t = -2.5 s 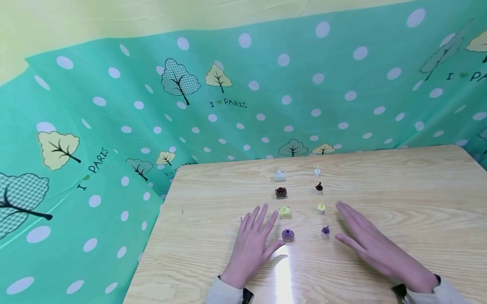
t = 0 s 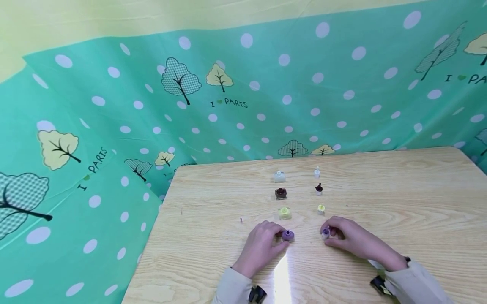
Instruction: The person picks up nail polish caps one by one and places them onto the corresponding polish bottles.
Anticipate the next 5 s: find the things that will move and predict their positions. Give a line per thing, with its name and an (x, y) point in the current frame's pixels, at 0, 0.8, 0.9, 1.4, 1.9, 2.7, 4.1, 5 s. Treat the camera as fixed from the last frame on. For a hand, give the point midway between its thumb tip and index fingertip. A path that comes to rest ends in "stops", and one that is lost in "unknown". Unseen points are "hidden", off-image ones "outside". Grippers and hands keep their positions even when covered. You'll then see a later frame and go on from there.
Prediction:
white cap with purple brush: (326, 233) (325, 228) (325, 226) (318, 224) (317, 223) (316, 227) (309, 230) (310, 229)
right hand: (321, 240) (321, 236) (321, 235) (322, 230) (321, 229) (319, 231) (312, 235) (312, 231)

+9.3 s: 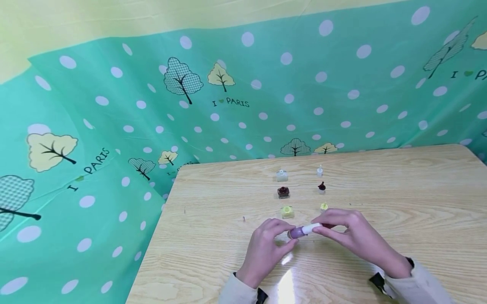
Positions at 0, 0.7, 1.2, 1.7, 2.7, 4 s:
white cap with purple brush: (310, 228) (309, 229) (309, 229) (303, 232) (294, 233) (294, 234)
left hand: (295, 237) (297, 238) (297, 239) (295, 241) (292, 244) (279, 228)
right hand: (313, 230) (311, 232) (312, 232) (318, 232) (329, 232) (332, 218)

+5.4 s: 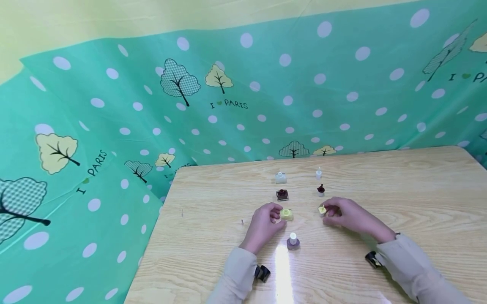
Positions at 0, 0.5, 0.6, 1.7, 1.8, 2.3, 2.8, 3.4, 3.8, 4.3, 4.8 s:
white cap with yellow brush: (323, 210) (323, 210) (323, 210) (325, 206) (324, 206) (318, 209) (313, 210) (308, 213) stops
left hand: (282, 218) (283, 219) (283, 219) (280, 216) (280, 216) (282, 215) (284, 217) (289, 218) (291, 218) stops
right hand: (321, 217) (320, 217) (320, 217) (323, 211) (323, 211) (317, 213) (312, 215) (306, 218) (304, 218) (307, 217) (308, 215)

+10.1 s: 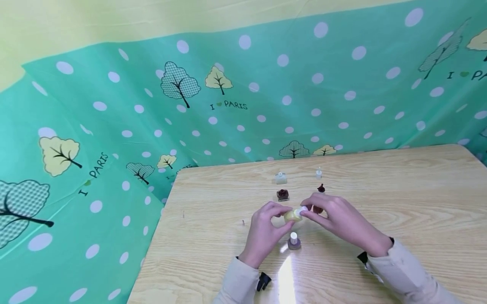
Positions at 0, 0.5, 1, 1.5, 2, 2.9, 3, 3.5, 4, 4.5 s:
white cap with yellow brush: (301, 210) (295, 212) (290, 216) stops
left hand: (291, 218) (288, 220) (285, 225) (285, 226) (278, 224) (275, 206) (274, 204) (275, 200) (279, 199) (279, 198)
right hand: (300, 213) (307, 211) (313, 213) (315, 215) (319, 209) (326, 198) (325, 196) (323, 196) stops

